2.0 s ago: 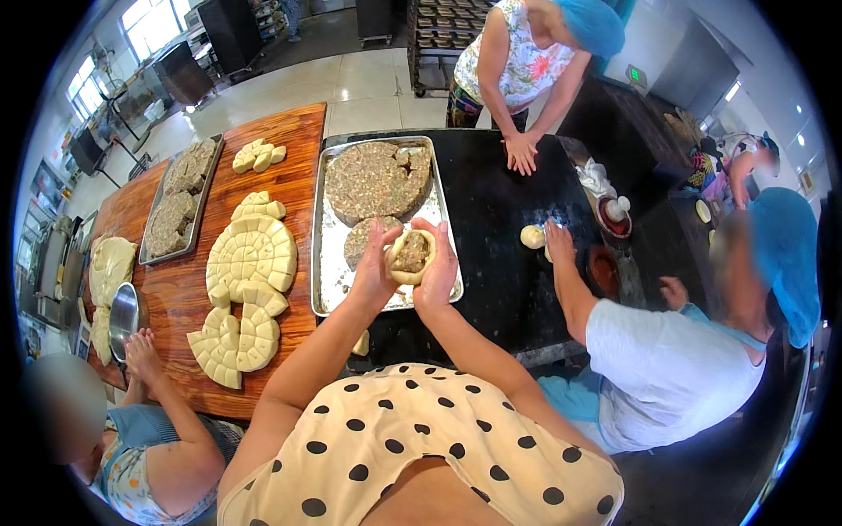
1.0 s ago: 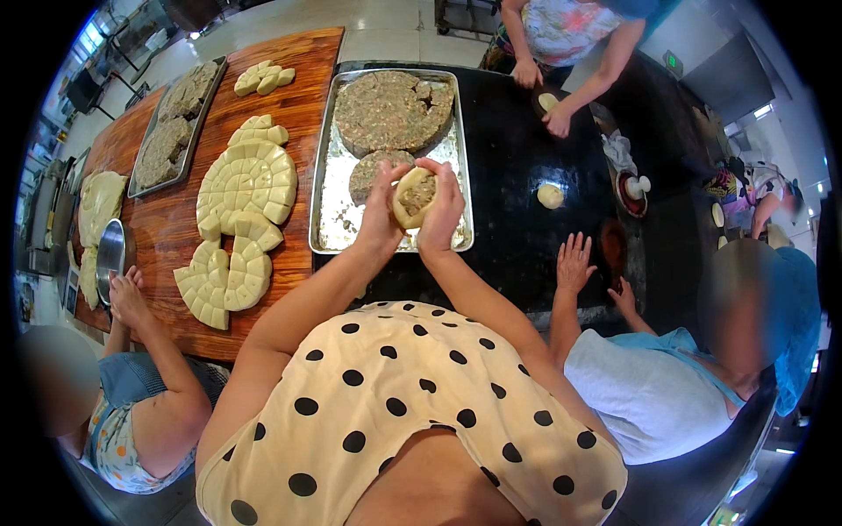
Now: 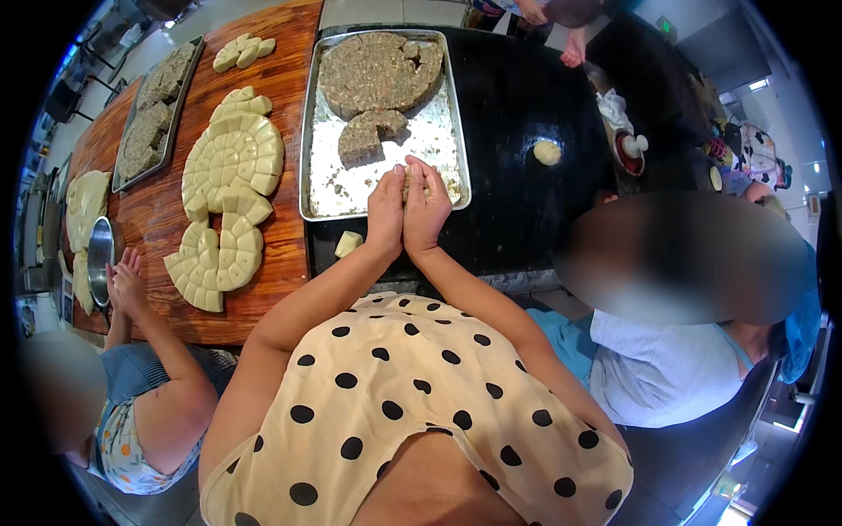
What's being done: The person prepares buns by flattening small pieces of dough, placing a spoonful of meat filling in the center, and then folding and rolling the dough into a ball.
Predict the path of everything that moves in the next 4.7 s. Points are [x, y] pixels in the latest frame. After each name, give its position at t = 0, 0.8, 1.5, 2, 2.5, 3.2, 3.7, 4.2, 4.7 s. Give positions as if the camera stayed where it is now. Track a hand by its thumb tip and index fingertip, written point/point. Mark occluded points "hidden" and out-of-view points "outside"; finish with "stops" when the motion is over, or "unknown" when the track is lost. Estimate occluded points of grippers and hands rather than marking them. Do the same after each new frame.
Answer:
filled dough bun: [407, 188] [449, 200] [453, 208] [456, 204] [445, 197] [457, 207] [457, 215] [559, 190] [564, 177]
left hand: [398, 169]/[413, 174] [447, 175]/[460, 170] [471, 200]/[472, 179] [470, 173]/[478, 159] [437, 144]/[478, 154] [463, 154]/[483, 179] [461, 174]/[472, 178] [409, 177]/[399, 164] [368, 171]/[343, 129]
right hand: [416, 168]/[410, 160] [428, 206]/[469, 159] [437, 226]/[457, 176] [475, 180]/[488, 144] [448, 183]/[454, 164] [463, 189]/[467, 174] [496, 187]/[492, 174] [581, 170]/[580, 165] [411, 148]/[423, 123]

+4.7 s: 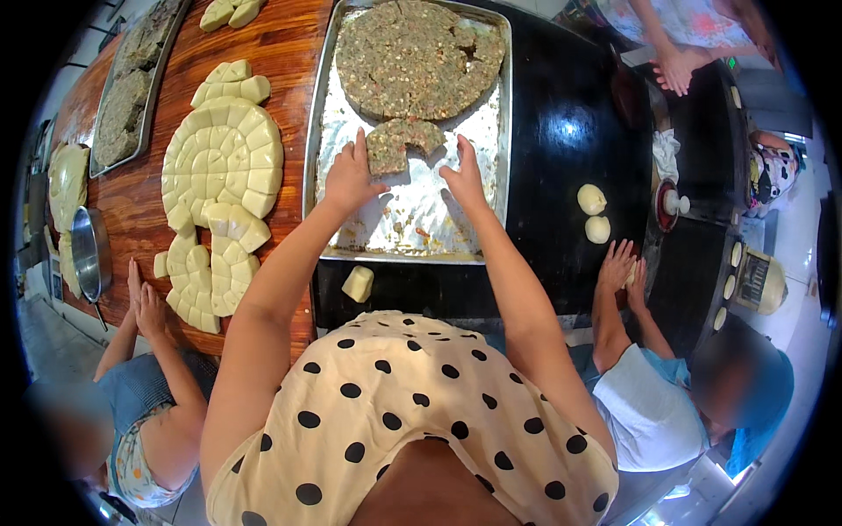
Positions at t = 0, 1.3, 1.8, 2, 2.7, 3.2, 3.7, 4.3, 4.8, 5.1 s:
small slab of meat filling: [401, 143] [404, 148] [404, 177] [399, 178] [418, 33] [402, 36] stops
strip of meat filling: hidden hidden hidden hidden hidden hidden [444, 97] [447, 101] [456, 110] [463, 121]
left hand: [384, 188]/[357, 131] [385, 181]/[374, 129] [384, 213]/[381, 152] [386, 213]/[385, 152] [399, 66]/[411, 4] [391, 110]/[388, 67] [392, 130]/[402, 100] [432, 165]/[422, 132] [444, 151]/[418, 109] [457, 161]/[431, 116]
right hand: [440, 167]/[459, 134] [410, 162]/[428, 133] [421, 197]/[422, 141] [413, 191]/[411, 142] [433, 50]/[446, 7] [432, 102]/[443, 71] [414, 132]/[412, 103] [432, 133]/[427, 111] [473, 129]/[491, 104] [481, 122]/[497, 91]

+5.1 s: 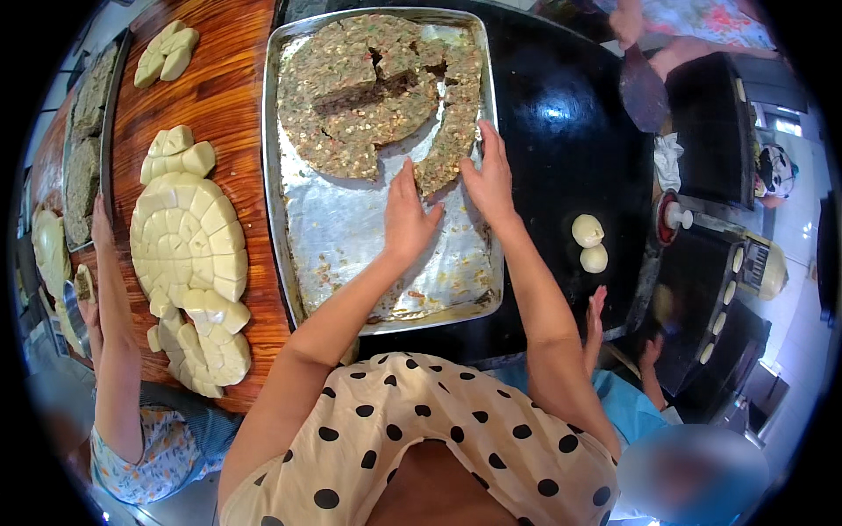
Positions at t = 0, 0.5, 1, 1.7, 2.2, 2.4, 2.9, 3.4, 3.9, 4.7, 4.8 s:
strip of meat filling: [443, 160] [444, 164] [446, 165] [385, 110] stops
strip of meat filling: [338, 156] [338, 156] [338, 156] [339, 156] [340, 156] [338, 165] [337, 173] [337, 169] [354, 201] [468, 69] [467, 64]
left hand: [440, 208]/[406, 159] [446, 196]/[417, 143] [439, 198]/[430, 158] [359, 146]/[374, 86] [319, 175]/[291, 145] [304, 177]/[298, 132] [295, 170]/[320, 138] [308, 159]/[318, 140] [325, 202]/[336, 171] [442, 46]/[453, 35] [440, 44]/[452, 35]
right hand: [465, 161]/[483, 122] [455, 143]/[437, 130] [447, 145]/[446, 142] [417, 110]/[388, 81] [359, 187]/[383, 155] [353, 210]/[377, 175] [337, 199]/[366, 165] [337, 194]/[361, 159] [363, 226]/[376, 190] [455, 103]/[486, 74] [454, 100]/[484, 72]

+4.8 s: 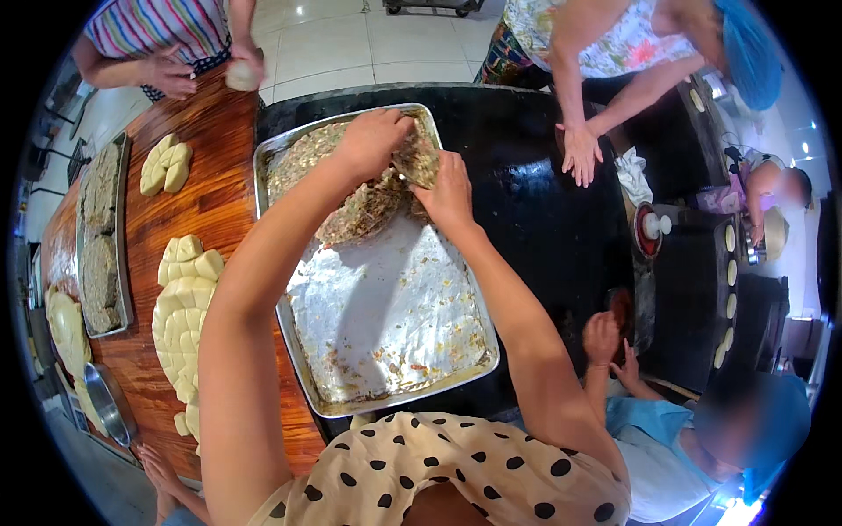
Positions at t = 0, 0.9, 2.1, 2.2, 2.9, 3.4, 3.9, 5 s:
small piece of dough: [360, 421] [360, 421] [360, 421] [379, 426] [304, 473] [314, 471] [324, 468] [324, 459]
left hand: [392, 144]/[400, 133] [349, 312]/[366, 302] [359, 420]/[348, 403] [367, 418]/[358, 398] [308, 471]/[294, 459] [312, 488]/[310, 479] [310, 510]/[312, 501] [328, 506]/[300, 488]
right hand: [416, 189]/[434, 159] [460, 289]/[475, 260] [405, 438]/[405, 423] [391, 435]/[392, 416] [322, 475]/[313, 463] [288, 450]/[295, 430] [280, 453]/[281, 432] [273, 435]/[285, 415]

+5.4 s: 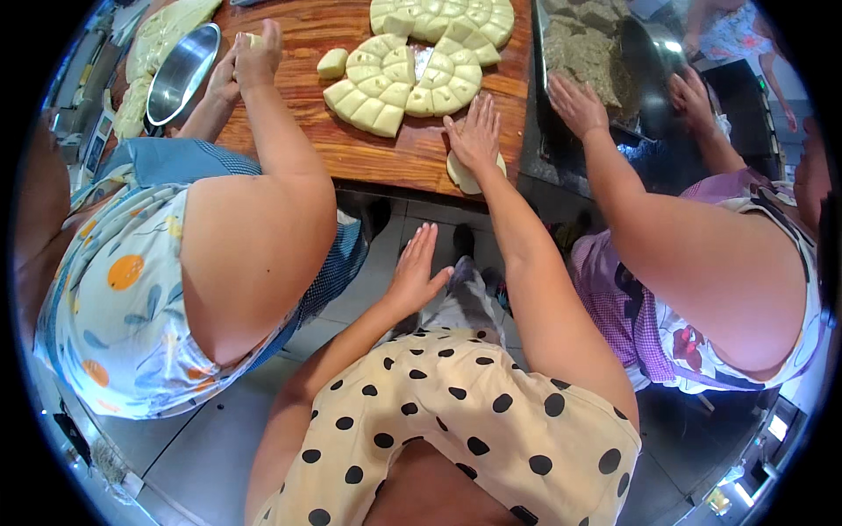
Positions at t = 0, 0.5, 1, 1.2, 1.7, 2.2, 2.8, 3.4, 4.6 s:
small piece of dough: [471, 172] [462, 173] [525, 133] [511, 133] [637, 176] [645, 187] [654, 182] [645, 185] [614, 85]
left hand: [446, 271]/[430, 229] [413, 272]/[411, 258] [421, 274]/[422, 263] [416, 270]/[417, 261] [469, 225]/[473, 223] [582, 193]/[577, 192] [610, 179]/[603, 175] [633, 175]/[628, 169] [607, 80]/[600, 92]
right hand: [445, 121]/[478, 97] [460, 166]/[469, 149] [513, 143]/[511, 131] [518, 142]/[518, 134] [646, 174]/[647, 172] [661, 165]/[670, 172] [648, 168]/[664, 162] [647, 185]/[652, 187] [608, 63]/[608, 61]

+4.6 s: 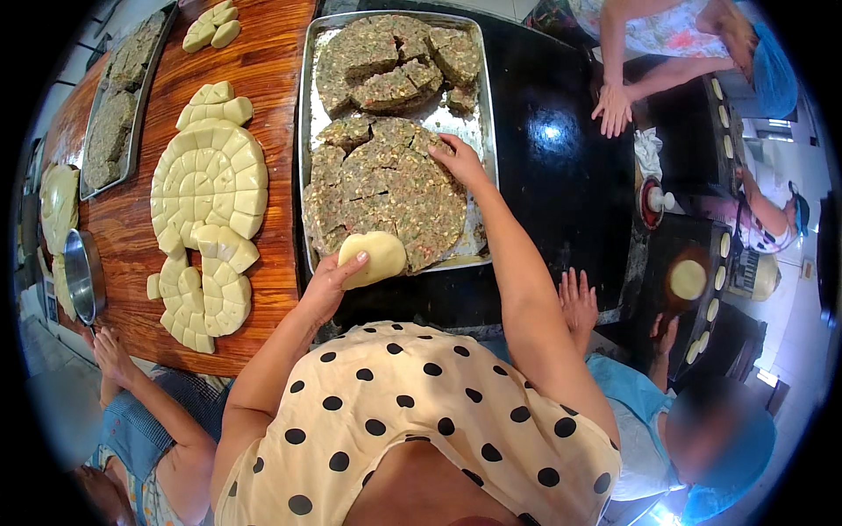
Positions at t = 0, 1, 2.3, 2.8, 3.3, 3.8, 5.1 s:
small piece of dough: [371, 259] [400, 246] [425, 207] [446, 227] [436, 208] [457, 237] [404, 300]
small chunk of meat filling: [443, 153] [459, 173] [437, 220] [447, 232] [436, 212] [459, 241] [404, 302]
left hand: [362, 253]/[372, 252] [395, 244]/[402, 243] [419, 191]/[429, 185] [440, 208]/[444, 196] [428, 190]/[429, 179] [460, 218]/[463, 203] [393, 265]/[410, 261]
right hand: [429, 149]/[439, 135] [449, 171]/[464, 150] [425, 242]/[468, 186] [495, 214]/[462, 203] [464, 186]/[452, 171] [484, 220]/[478, 200] [417, 277]/[407, 264]

